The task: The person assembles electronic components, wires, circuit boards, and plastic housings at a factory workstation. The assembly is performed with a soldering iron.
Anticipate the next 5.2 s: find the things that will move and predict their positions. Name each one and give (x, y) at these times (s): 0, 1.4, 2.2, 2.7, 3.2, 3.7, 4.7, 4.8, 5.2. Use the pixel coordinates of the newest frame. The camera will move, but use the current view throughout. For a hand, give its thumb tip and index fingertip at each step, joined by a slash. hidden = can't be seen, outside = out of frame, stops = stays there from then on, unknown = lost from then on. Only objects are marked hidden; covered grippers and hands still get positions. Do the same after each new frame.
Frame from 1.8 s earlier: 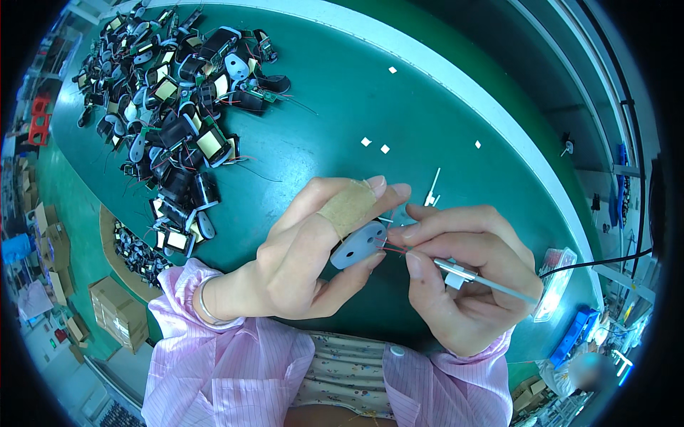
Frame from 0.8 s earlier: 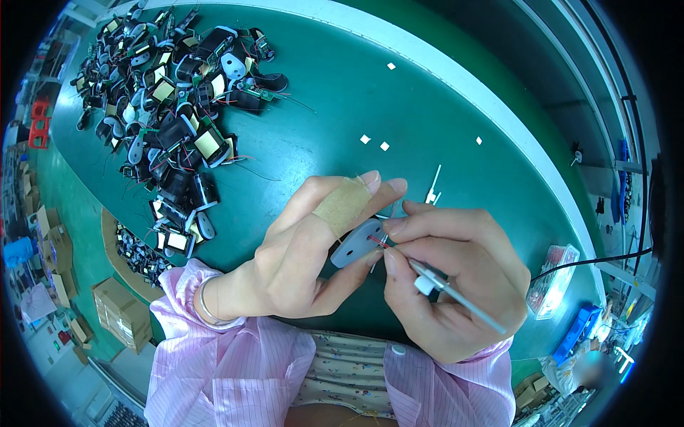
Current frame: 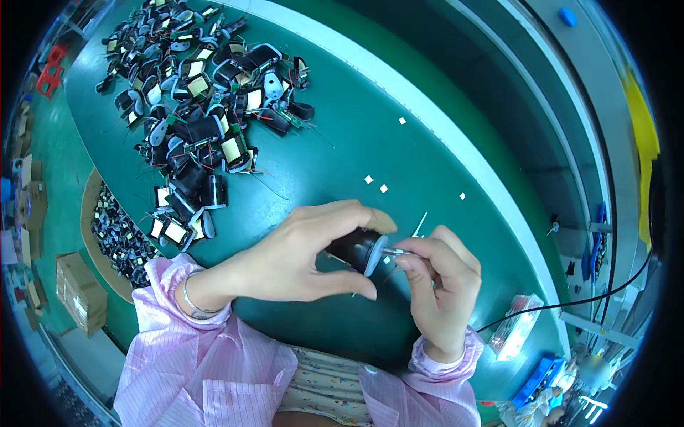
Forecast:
black housing with grey oval cap: (359, 250) (573, 240) stops
white metal rod with red wires: (398, 252) (550, 172) stops
black housing with grey oval cap: hidden hidden (304, 172) (349, 235) (345, 240) (373, 251) (375, 278) (374, 278) (377, 267)
white metal rod with red wires: hidden (355, 249) (420, 257) (431, 271) (451, 273) (487, 303) (453, 346) (446, 349) (450, 319)
left hand: (375, 282)/(383, 238) (334, 192)/(335, 184) (333, 183)/(337, 177) (387, 252)/(383, 253) (379, 260)/(381, 261) (378, 270)/(403, 216) (379, 287)/(414, 236) (380, 286)/(416, 235) (372, 299)/(409, 256)
right hand: (397, 256)/(401, 249) (367, 257)/(370, 253) (423, 237)/(423, 232) (411, 252)/(410, 239) (414, 263)/(418, 242) (423, 278)/(430, 272) (409, 299)/(418, 294) (409, 300)/(419, 297) (412, 287)/(422, 277)

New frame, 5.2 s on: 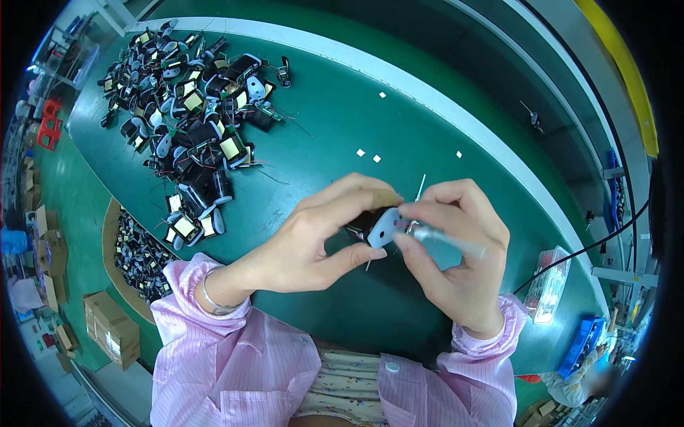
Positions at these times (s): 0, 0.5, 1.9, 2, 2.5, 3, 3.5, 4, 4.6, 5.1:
black housing with grey oval cap: (375, 226) (373, 223) (484, 74) stops
white metal rod with red wires: (438, 237) (405, 224) (491, 94) stops
black housing with grey oval cap: hidden hidden (330, 172) (327, 175) (361, 185) (334, 224) (322, 232) (339, 213) (335, 181) (341, 222)
white metal rod with red wires: (369, 264) (369, 264) (362, 236) (376, 240) (426, 225) (429, 228) (437, 226) (459, 205) (455, 206) (436, 228)
left hand: (375, 258)/(399, 202) (377, 250)/(390, 204) (321, 178)/(326, 164) (335, 196)/(345, 180) (349, 185)/(378, 155) (379, 244)/(380, 225) (365, 238)/(369, 226) (346, 236)/(357, 204) (358, 191)/(358, 145) (371, 231)/(382, 226)
right hand: (409, 234)/(413, 217) (413, 227)/(416, 218) (380, 241)/(366, 227) (390, 249)/(369, 227) (426, 238)/(424, 221) (410, 235)/(417, 226) (415, 245)/(417, 207) (417, 220)/(416, 211) (413, 216)/(415, 206) (399, 233)/(402, 224)

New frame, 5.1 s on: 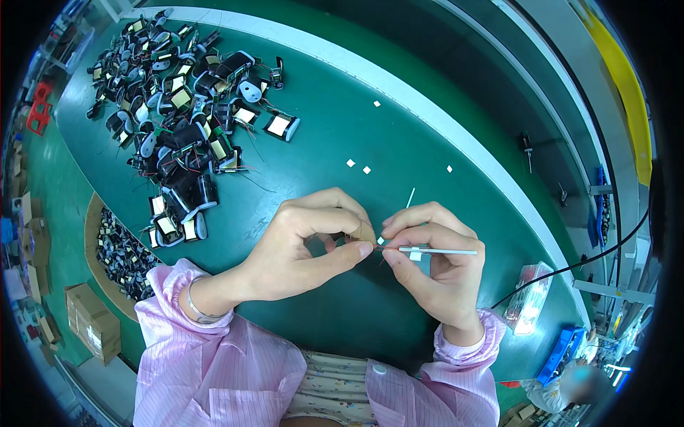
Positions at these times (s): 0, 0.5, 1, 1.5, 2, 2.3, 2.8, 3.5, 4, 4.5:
black housing with grey oval cap: (331, 238) (362, 252) (362, 264) (366, 266) (365, 267) (357, 254) (348, 247) (361, 239) (490, 106) (490, 106)
white metal rod with red wires: (427, 251) (456, 261) (457, 279) (446, 286) (430, 299) (419, 271) (397, 243) (387, 243) (492, 100) (492, 100)
black housing with grey oval cap: (281, 125) (281, 125) (281, 125) (281, 125) (281, 125) (281, 125) (281, 125) (281, 125) (306, 156) (348, 210)
white metal rod with red wires: (410, 199) (410, 199) (410, 199) (410, 199) (410, 199) (410, 199) (410, 199) (410, 199) (405, 219) (403, 251)
left hand: (361, 248)/(372, 244) (368, 263)/(386, 198) (369, 267)/(397, 222) (361, 261)/(388, 208) (361, 254)/(382, 220) (358, 272)/(374, 216) (361, 288)/(373, 233) (365, 261)/(372, 224) (273, 149)/(303, 126) (356, 223)/(379, 199)
right hand: (388, 252)/(393, 245) (404, 260)/(413, 249) (399, 276)/(413, 266) (398, 278)/(407, 274) (388, 282)/(395, 271) (379, 291)/(397, 255) (396, 247)/(392, 234) (393, 249)/(395, 239) (419, 220)/(410, 214) (396, 252)/(404, 242)

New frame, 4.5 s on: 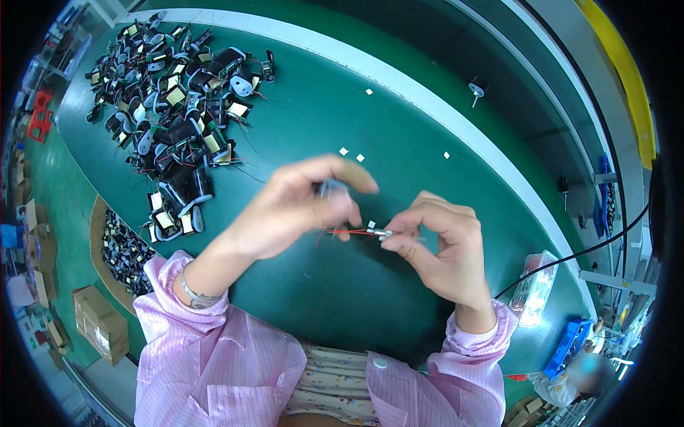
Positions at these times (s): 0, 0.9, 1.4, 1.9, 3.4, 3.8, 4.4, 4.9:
black housing with grey oval cap: (333, 193) (315, 217) (336, 215) (357, 215) (354, 251) (347, 242) (362, 240) (432, 83)
white metal rod with red wires: (390, 234) (423, 237) (465, 208) (446, 207) (426, 291) (401, 255) (377, 241) (459, 104)
black housing with grey oval cap: (242, 85) (242, 85) (242, 85) (242, 85) (242, 85) (242, 85) (242, 85) (276, 111)
left hand: (342, 206)/(368, 183) (351, 245)/(354, 239) (348, 247)/(372, 176) (360, 236)/(369, 177) (361, 271)/(364, 190) (352, 268)/(360, 210) (352, 256)/(361, 227) (253, 106)/(274, 72)
right hand: (388, 237)/(395, 227) (383, 265)/(385, 223) (418, 213)/(423, 201) (399, 212)/(400, 199) (378, 260)/(389, 248) (381, 261)/(385, 238) (389, 250)/(387, 244) (460, 129)/(463, 123)

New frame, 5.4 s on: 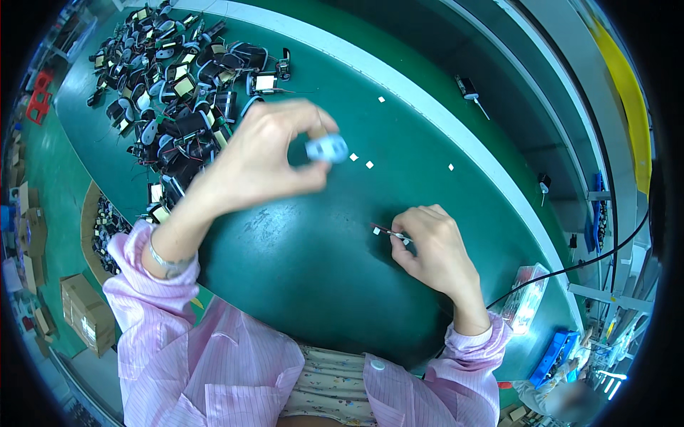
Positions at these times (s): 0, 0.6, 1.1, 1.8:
black housing with grey oval cap: (326, 149) (345, 240) (349, 213) (358, 246)
white metal rod with red wires: (401, 236) (394, 259) (432, 242) (470, 252)
left hand: (311, 164)/(309, 145) (371, 261)/(376, 252) (367, 249)/(369, 244) (361, 255)/(373, 193)
right hand: (399, 240)/(401, 237) (400, 265)/(401, 255) (376, 271)/(387, 237) (404, 255)/(420, 241)

